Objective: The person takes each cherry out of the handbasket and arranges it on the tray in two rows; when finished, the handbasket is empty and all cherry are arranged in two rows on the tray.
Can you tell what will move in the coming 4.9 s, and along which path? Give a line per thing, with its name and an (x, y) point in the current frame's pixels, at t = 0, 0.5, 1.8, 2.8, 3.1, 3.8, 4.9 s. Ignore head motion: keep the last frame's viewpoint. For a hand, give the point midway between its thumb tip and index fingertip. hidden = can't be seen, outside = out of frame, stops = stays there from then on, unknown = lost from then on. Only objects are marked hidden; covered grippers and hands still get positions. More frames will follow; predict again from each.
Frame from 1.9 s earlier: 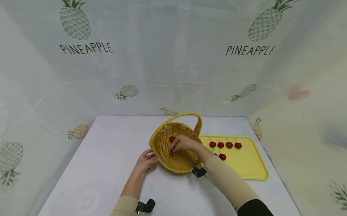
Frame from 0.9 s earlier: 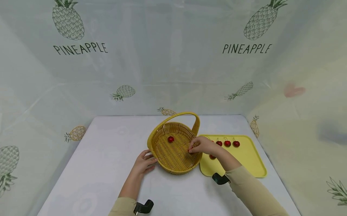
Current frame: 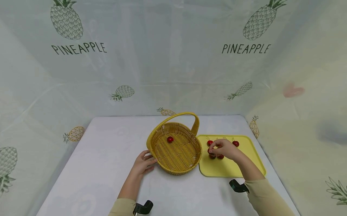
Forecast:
red cherry: (211, 151) (220, 153) (229, 155) stops
right hand: (211, 153) (220, 156) (232, 157) stops

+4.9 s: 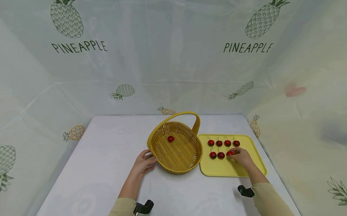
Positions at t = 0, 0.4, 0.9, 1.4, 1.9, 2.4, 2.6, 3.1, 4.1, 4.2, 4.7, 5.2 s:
right hand: (232, 156) (232, 151) (214, 145) (197, 143) (182, 143) (174, 142) (173, 141) (171, 140) (169, 140) (169, 140) (171, 140) (174, 142)

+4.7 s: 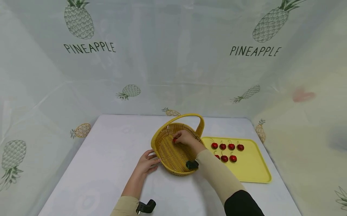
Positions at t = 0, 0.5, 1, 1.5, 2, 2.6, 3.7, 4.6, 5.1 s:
red cherry: (175, 140) (179, 142) (184, 143) (192, 144) (202, 143) (213, 145) (233, 149) (243, 152) (246, 154)
right hand: (174, 141) (178, 143) (183, 145) (191, 146) (201, 147) (212, 148) (232, 151) (243, 155) (248, 158)

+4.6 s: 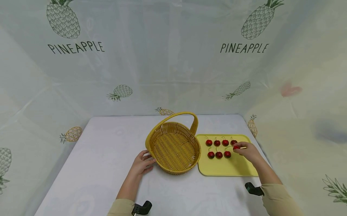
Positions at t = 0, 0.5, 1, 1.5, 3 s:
red cherry: (236, 148) (239, 150) (240, 154) stops
right hand: (236, 150) (241, 153) (241, 156) stops

